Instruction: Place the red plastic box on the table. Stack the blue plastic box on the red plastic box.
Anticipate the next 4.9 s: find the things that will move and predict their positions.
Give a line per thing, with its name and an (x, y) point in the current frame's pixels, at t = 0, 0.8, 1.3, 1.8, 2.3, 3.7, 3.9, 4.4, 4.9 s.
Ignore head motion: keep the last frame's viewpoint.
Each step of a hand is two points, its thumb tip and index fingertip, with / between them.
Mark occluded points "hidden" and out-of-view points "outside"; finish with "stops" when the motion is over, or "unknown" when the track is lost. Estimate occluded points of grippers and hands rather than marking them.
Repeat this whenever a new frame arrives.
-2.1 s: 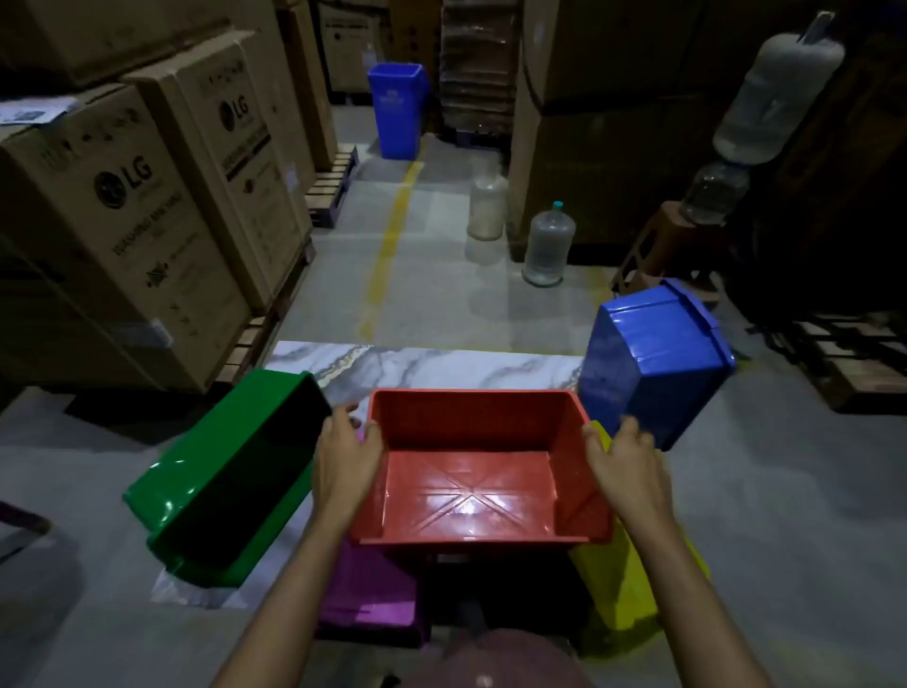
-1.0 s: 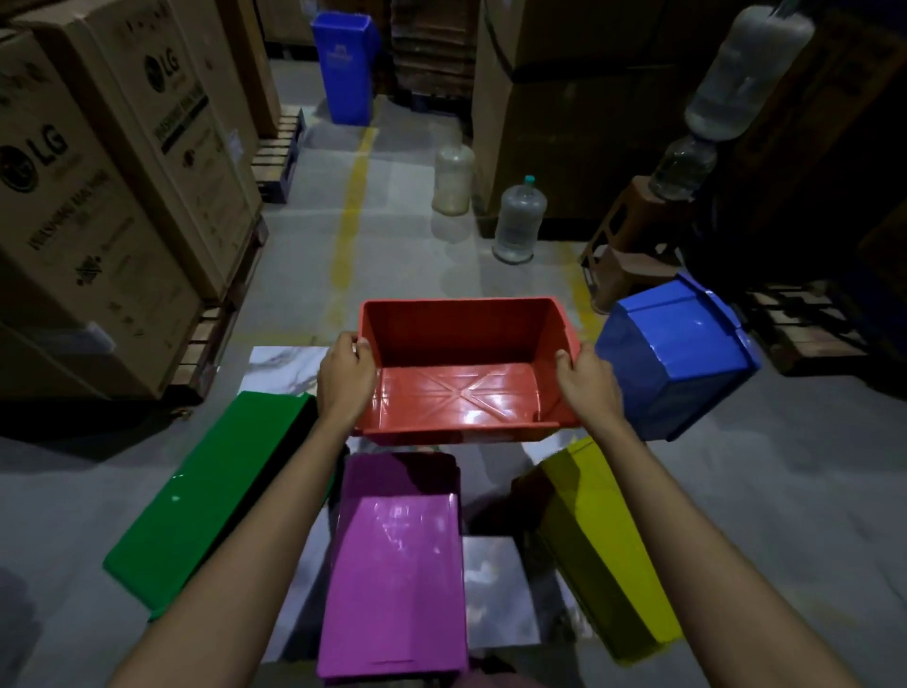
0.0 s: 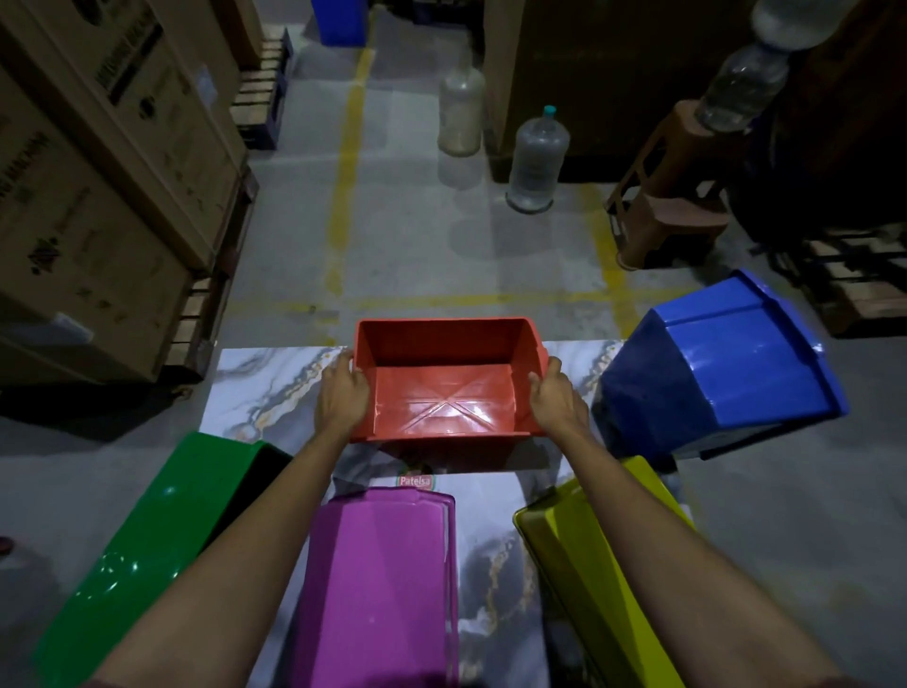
red plastic box: (449, 380) (453, 414) stops
blue plastic box: (719, 369) (719, 369) (719, 369) (719, 369) (719, 369) (814, 406) (805, 443) (556, 402) (466, 338)
left hand: (355, 370)/(351, 357) (379, 450)/(356, 414) (485, 549)/(468, 512) (714, 558)/(689, 504) (830, 452)/(804, 409) (876, 323)/(885, 260) (774, 345)/(761, 334) (422, 394)/(407, 394) (355, 365)/(325, 326)
right hand: (534, 373)/(548, 369) (463, 440)/(517, 392) (559, 554)/(607, 493) (793, 585)/(834, 547) (854, 480)/(886, 460) (900, 382)/outside (903, 401)/outside (696, 410)/(686, 416) (588, 358)/(596, 347)

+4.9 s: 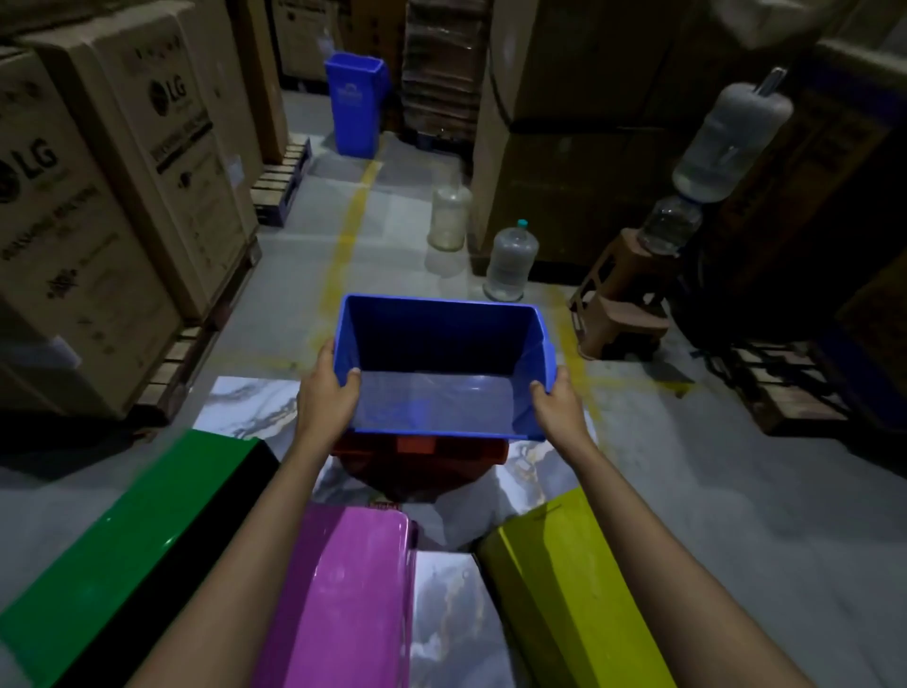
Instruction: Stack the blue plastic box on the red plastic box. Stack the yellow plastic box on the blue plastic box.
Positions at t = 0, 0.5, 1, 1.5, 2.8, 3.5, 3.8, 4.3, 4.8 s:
blue plastic box: (444, 367) (431, 399) (424, 412) stops
yellow plastic box: (570, 596) (570, 596) (570, 596) (583, 614) (619, 565) (624, 586) (680, 562) (648, 579) (666, 582)
left hand: (354, 373)/(334, 342) (331, 421)/(333, 385) (473, 509)/(491, 493) (567, 567)/(545, 530) (551, 553)/(521, 544) (661, 537)/(644, 532) (632, 476)/(615, 510) (561, 498)/(566, 501) (774, 603)/(754, 572)
right hand: (538, 385)/(544, 378) (509, 403)/(523, 393) (601, 525)/(618, 515) (696, 635)/(692, 669) (740, 572)/(752, 560) (734, 556)/(699, 596) (784, 502)/(747, 516) (715, 503)/(694, 531) (689, 493)/(662, 523)

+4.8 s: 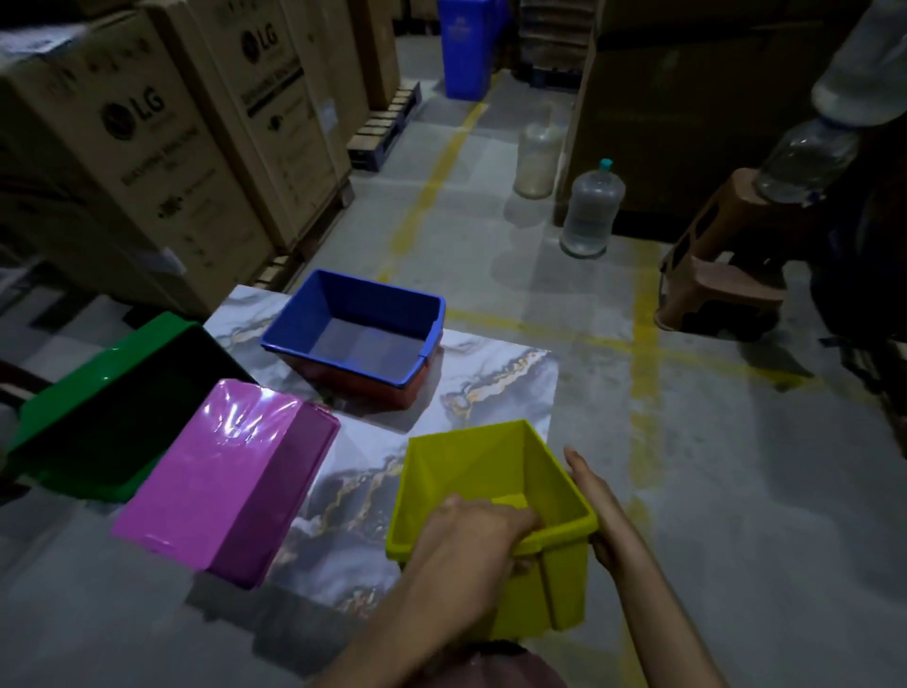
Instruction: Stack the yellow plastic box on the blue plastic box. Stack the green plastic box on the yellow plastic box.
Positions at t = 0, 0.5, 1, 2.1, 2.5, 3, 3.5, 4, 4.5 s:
yellow plastic box: (492, 522) (463, 477) (311, 383) (333, 297) (338, 307) (328, 316) stops
green plastic box: (120, 409) (120, 409) (120, 409) (120, 409) (120, 409) (120, 409) (120, 409) (139, 402) (115, 360)
left hand: (530, 555)/(533, 523) (381, 447)/(407, 439) (323, 299)/(322, 224) (288, 286)/(289, 266) (298, 308)/(293, 285) (280, 328)/(269, 304) (190, 368)/(198, 342) (155, 363)/(168, 339) (24, 276)/(30, 258)
right hand: (565, 447)/(547, 477) (574, 478)/(564, 465) (426, 282)/(389, 255) (425, 341)/(448, 327) (432, 358)/(445, 317) (410, 355)/(438, 327) (263, 372)/(282, 338) (184, 387)/(201, 363) (131, 364)/(182, 341)

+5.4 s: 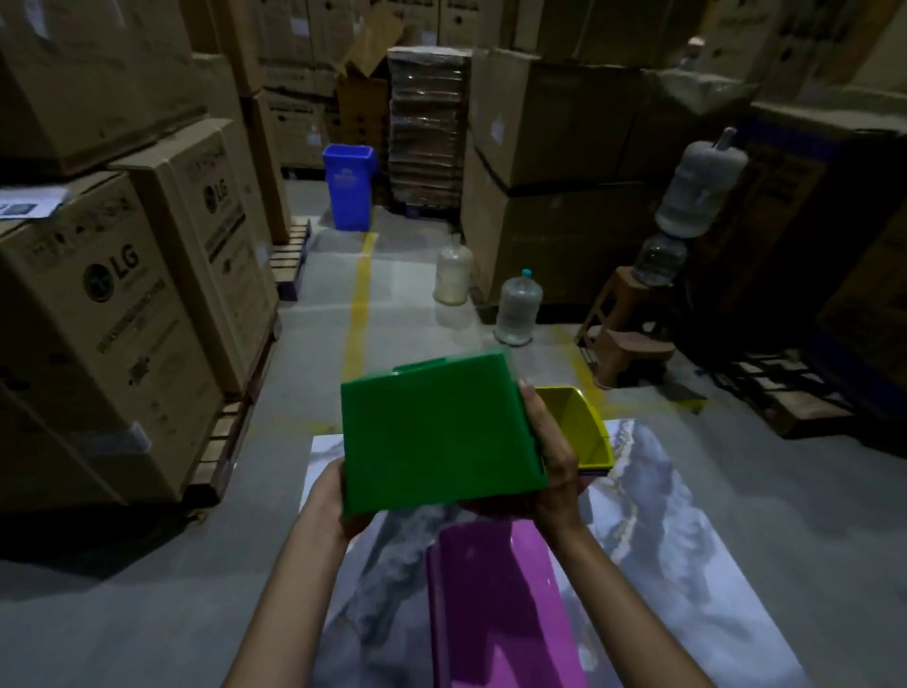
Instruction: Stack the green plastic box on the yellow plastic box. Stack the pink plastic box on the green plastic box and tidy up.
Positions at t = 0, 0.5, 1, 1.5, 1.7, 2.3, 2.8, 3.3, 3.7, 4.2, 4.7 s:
green plastic box: (439, 433) (560, 382) (753, 320) (647, 331) (612, 355) (562, 398) (552, 409) (583, 423) stops
pink plastic box: (500, 607) (500, 607) (500, 607) (500, 607) (500, 607) (500, 607) (500, 607) (500, 607) (503, 648) (436, 588) (441, 488)
left hand: (365, 461)/(376, 467) (455, 406)/(457, 396) (571, 433)/(594, 399) (531, 394)/(498, 364) (467, 404)/(453, 386) (456, 428)/(455, 415) (455, 441)/(451, 422) (429, 506)/(418, 510) (425, 529)/(416, 554) (322, 510)/(344, 541) (372, 440)/(358, 472)
right hand: (493, 435)/(531, 388) (633, 388)/(629, 384) (713, 262)/(656, 296) (657, 328)/(662, 326) (644, 347)/(649, 349) (602, 413)/(603, 399) (602, 440)/(595, 409) (601, 490)/(601, 465) (539, 529)/(533, 565) (475, 490)/(462, 521) (496, 417)/(471, 476)

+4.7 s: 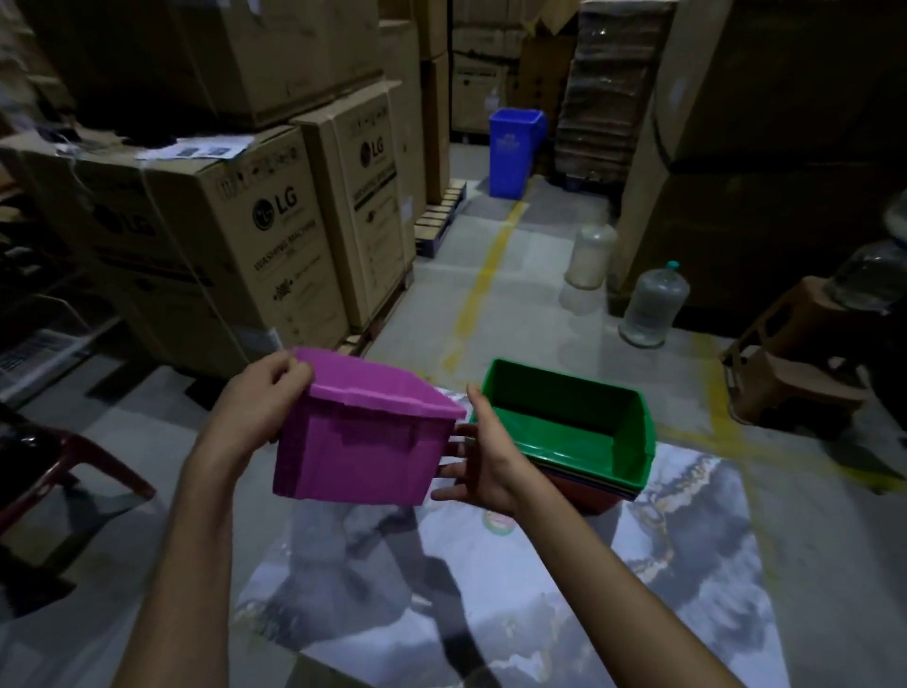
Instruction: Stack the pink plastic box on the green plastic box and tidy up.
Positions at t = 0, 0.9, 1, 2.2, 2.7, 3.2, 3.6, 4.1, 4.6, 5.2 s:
red plastic box: (578, 495) (578, 495) (578, 495) (578, 495) (578, 495) (578, 495) (547, 479) (596, 502) (693, 520) (696, 519)
green plastic box: (570, 427) (570, 427) (570, 427) (570, 427) (570, 427) (570, 427) (572, 444) (620, 469) (761, 495) (777, 491)
pink plastic box: (366, 426) (569, 349) (571, 360) (609, 355) (571, 399) (567, 411) (562, 417) (613, 437) (701, 451) (705, 451)
left hand: (312, 363)/(306, 390) (449, 314)/(471, 283) (457, 313)/(485, 283) (500, 331)/(499, 313) (483, 394)/(485, 380) (507, 391)/(489, 379) (486, 391)/(495, 407) (525, 399)/(532, 428) (602, 410)/(607, 437) (614, 416)/(629, 438)
right hand: (465, 385)/(432, 435) (644, 373)/(703, 381) (671, 381)/(729, 380) (675, 391)/(735, 364) (653, 413)/(668, 402) (641, 427)/(659, 403) (661, 416)/(653, 455) (723, 445)/(696, 493) (816, 456)/(782, 503) (813, 456)/(785, 502)

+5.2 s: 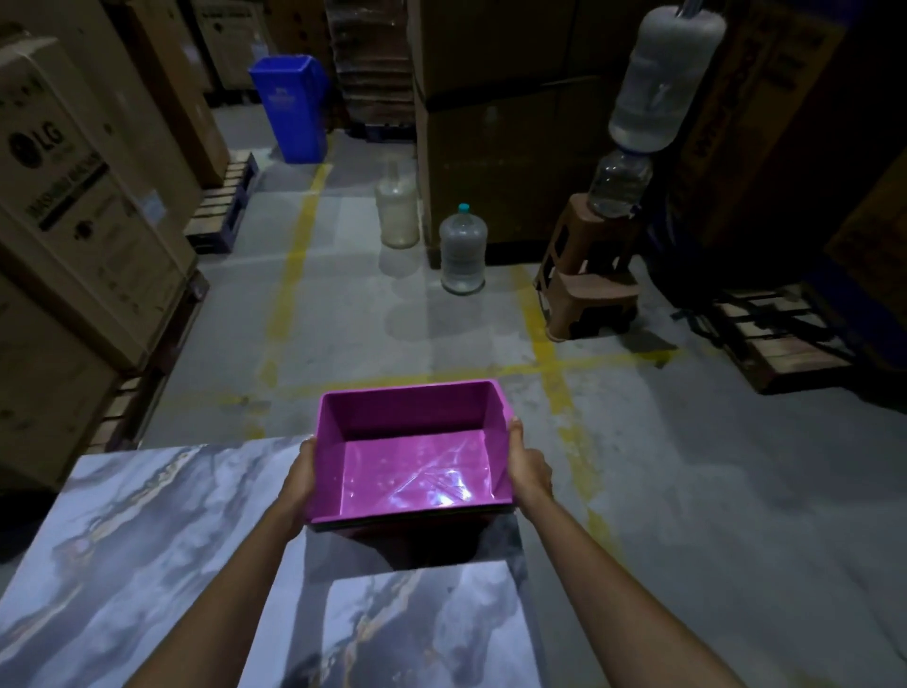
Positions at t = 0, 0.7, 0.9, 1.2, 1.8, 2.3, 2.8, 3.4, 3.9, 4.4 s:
red plastic box: (414, 532) (423, 525) (421, 520) (424, 518) stops
green plastic box: (414, 521) (418, 507) (413, 506) (414, 503) (418, 498) (416, 500) (413, 508) (412, 518) stops
pink plastic box: (412, 452) (420, 448) (420, 445) (422, 441) stops
left hand: (323, 442)/(343, 460) (323, 410)/(349, 458) (320, 412)/(346, 458) (325, 406)/(336, 444) (332, 386)/(343, 433) (333, 387)/(340, 432) (323, 406)/(331, 438) (313, 463)/(333, 489) (313, 468)/(333, 491) (326, 413)/(338, 446)
right hand: (515, 418)/(513, 464) (511, 393)/(508, 441) (510, 394)/(507, 442) (512, 392)/(513, 436) (506, 381)/(519, 426) (510, 389)/(517, 433) (522, 390)/(531, 427) (520, 421)/(506, 465) (521, 419)/(508, 461) (515, 405)/(510, 430)

